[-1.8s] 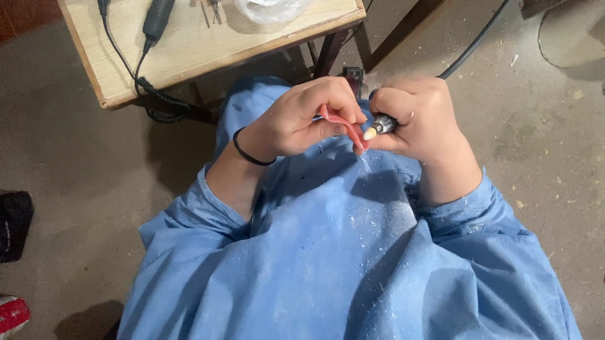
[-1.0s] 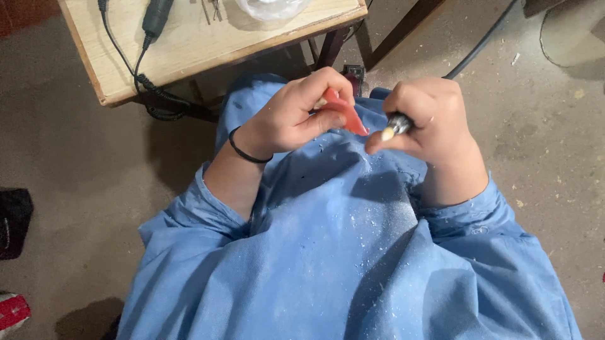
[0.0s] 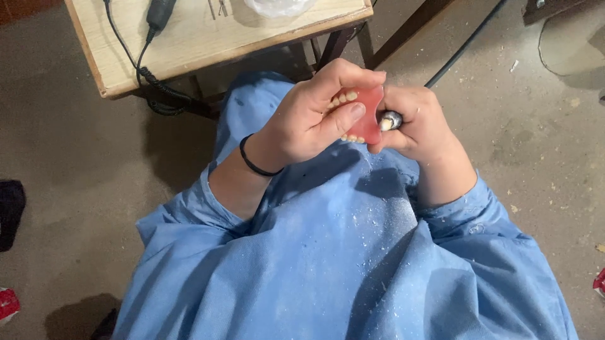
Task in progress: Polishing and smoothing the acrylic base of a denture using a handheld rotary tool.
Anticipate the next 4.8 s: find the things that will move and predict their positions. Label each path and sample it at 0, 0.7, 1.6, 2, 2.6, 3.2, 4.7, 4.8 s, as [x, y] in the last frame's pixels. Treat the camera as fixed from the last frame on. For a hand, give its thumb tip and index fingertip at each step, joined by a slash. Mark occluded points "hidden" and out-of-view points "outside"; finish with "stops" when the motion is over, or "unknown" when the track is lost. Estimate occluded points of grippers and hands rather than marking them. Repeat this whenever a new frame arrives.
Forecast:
pink upper denture with white teeth: [359, 113] [356, 102] [351, 99] [351, 101] [351, 101] [351, 99] [348, 102] [347, 103]
rotary handpiece with cream polishing tip and thick cable: [393, 119] [395, 110] [384, 112] [383, 109] [384, 116] [381, 101] [378, 107] [376, 111]
left hand: [359, 106]/[378, 79] [363, 88]/[380, 62] [360, 84]/[377, 64] [359, 86]/[375, 68] [359, 85]/[376, 70] [364, 79]/[374, 66] [363, 82]/[373, 74] [361, 84]/[371, 77]
right hand: [374, 150]/[374, 118] [371, 131]/[382, 109] [358, 123]/[380, 111] [355, 127]/[388, 107] [357, 130]/[391, 113] [358, 119]/[378, 101] [352, 126]/[370, 107] [353, 128]/[364, 107]

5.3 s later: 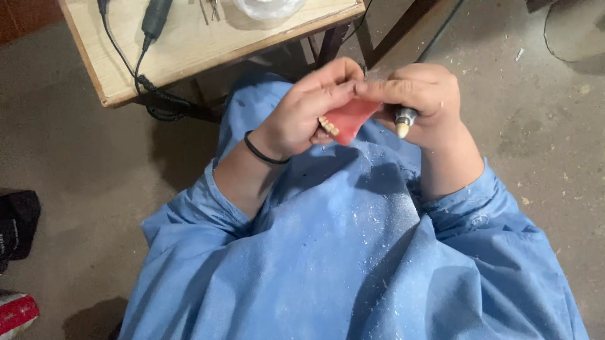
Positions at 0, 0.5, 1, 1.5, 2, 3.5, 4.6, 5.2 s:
pink upper denture with white teeth: [348, 118] [353, 110] [348, 114] [351, 114] [325, 98] [331, 106] stops
rotary handpiece with cream polishing tip and thick cable: [406, 114] [412, 122] [401, 118] [397, 106] [394, 97] [392, 97] [378, 98] [377, 97]
left hand: [352, 81]/[358, 88] [358, 118]/[362, 101] [356, 123]/[353, 116] [351, 119]/[345, 113] [333, 100]/[329, 95] [336, 115]/[351, 88] [338, 121]/[342, 87] [337, 120]/[342, 85]
right hand: [365, 119]/[361, 85] [357, 117]/[366, 102] [368, 153]/[381, 112] [369, 145]/[382, 109] [370, 111]/[386, 86] [366, 116]/[384, 94] [348, 115]/[393, 100] [347, 112]/[391, 98]

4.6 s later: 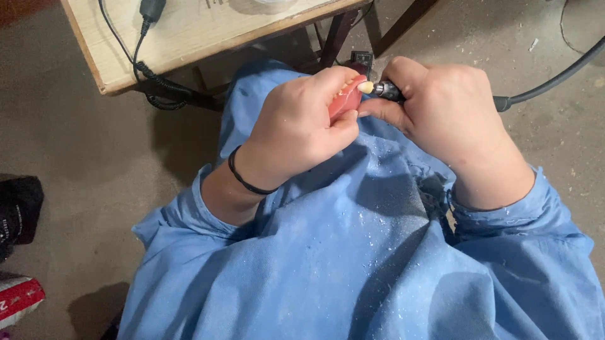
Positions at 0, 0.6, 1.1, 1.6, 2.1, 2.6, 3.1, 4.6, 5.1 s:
pink upper denture with white teeth: [345, 98] [345, 97] [344, 96] [346, 96] [349, 91] [360, 93] [361, 92] [351, 100] [331, 73]
rotary handpiece with cream polishing tip and thick cable: [390, 91] [389, 89] [389, 92] [389, 89] [422, 69] [396, 95] [402, 90] [417, 92] [409, 38]
left hand: [348, 115]/[354, 79] [346, 114]/[354, 76] [347, 112]/[353, 78] [346, 111]/[355, 77] [354, 105]/[359, 74] [359, 105]/[373, 77] [356, 105]/[375, 79] [369, 113]/[354, 96] [335, 83]/[313, 93]
right hand: [358, 108]/[406, 93] [357, 106]/[404, 91] [357, 107]/[404, 91] [357, 106]/[399, 87] [385, 80]/[421, 83] [361, 116]/[396, 88] [368, 112]/[398, 85] [350, 113]/[412, 87] [384, 26]/[409, 32]

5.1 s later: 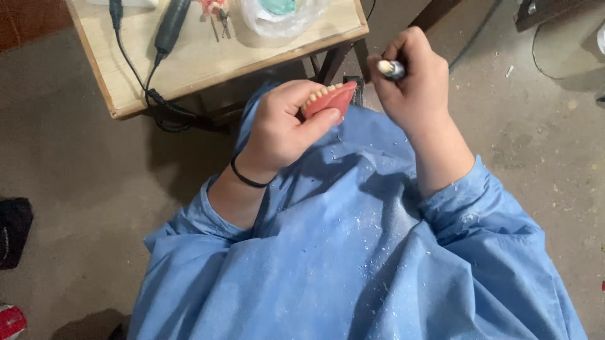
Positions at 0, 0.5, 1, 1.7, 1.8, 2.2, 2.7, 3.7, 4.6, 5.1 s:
pink upper denture with white teeth: [330, 101] [282, 82] [210, 54] [202, 44] stops
dark gray micromotor handpiece with pink bur and coiled cord: [173, 22] [173, 22] [173, 22] outside outside [167, 12] [254, 44] [218, 55] [336, 85] [327, 85]
left hand: [334, 109]/[314, 118] [281, 84]/[287, 70] [212, 69]/[209, 48] [174, 20]/[165, 0] [186, 26]/[163, 6] [175, 38]/[157, 18] [129, 48]/[117, 42] [124, 118]/[131, 110] unknown
right hand: [374, 59]/[396, 66] [381, 85]/[379, 60] [366, 76]/[370, 77] [285, 53]/[299, 65] [280, 50]/[295, 65] [253, 59]/[245, 59] [254, 48]/[243, 38] [223, 59]/[226, 50] [320, 91]/[332, 90] [311, 88]/[324, 88]

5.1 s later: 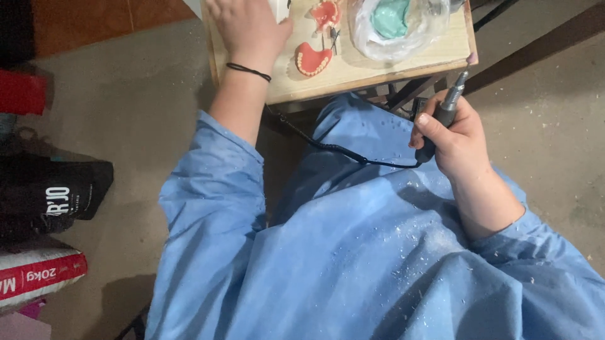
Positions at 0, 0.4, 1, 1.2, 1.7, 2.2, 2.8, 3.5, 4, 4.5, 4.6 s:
pink upper denture with white teeth: [312, 59] [312, 59] [304, 57] [304, 57] [406, 138] [415, 141] [400, 154] [407, 163] [405, 156] [400, 143] [401, 142]
dark gray micromotor handpiece with pink bur and coiled cord: [441, 117] [445, 128] [441, 140] [441, 139] [460, 144] [469, 163] [453, 145] [448, 150] [446, 147] [443, 147] [436, 151]
right hand: [419, 116]/[431, 117] [420, 125]/[426, 132] [429, 130]/[419, 129] [428, 128]/[420, 128] [412, 141]/[418, 122] [428, 147]/[434, 141] [423, 146]/[429, 141] [415, 149]/[443, 149] [418, 145]/[443, 149] [422, 149]/[435, 148] [414, 156]/[428, 148]

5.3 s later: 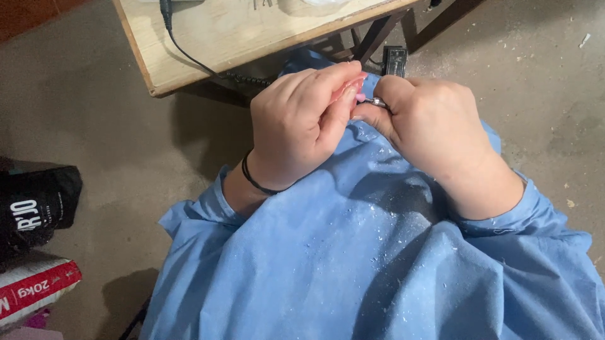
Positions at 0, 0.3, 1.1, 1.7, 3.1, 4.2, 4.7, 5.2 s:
pink upper denture with white teeth: [348, 91] [347, 91] [347, 89] [345, 88] [343, 83] [361, 97] [354, 91] [354, 99]
dark gray micromotor handpiece with pink bur and coiled cord: [382, 103] [380, 107] [378, 105] [376, 102] [377, 107] [430, 100] [453, 96] [400, 114]
left hand: [347, 82]/[354, 70] [345, 81]/[353, 71] [345, 77]/[352, 66] [341, 73]/[349, 61] [334, 62]/[344, 52] [379, 125]/[379, 81] [359, 86]/[360, 75] [361, 102]/[362, 92]
right hand: [354, 114]/[396, 107] [354, 109]/[399, 112] [352, 108]/[398, 110] [348, 111]/[395, 109] [354, 114]/[396, 109] [371, 105]/[381, 97] [398, 89]/[449, 94] [367, 132]/[402, 112]

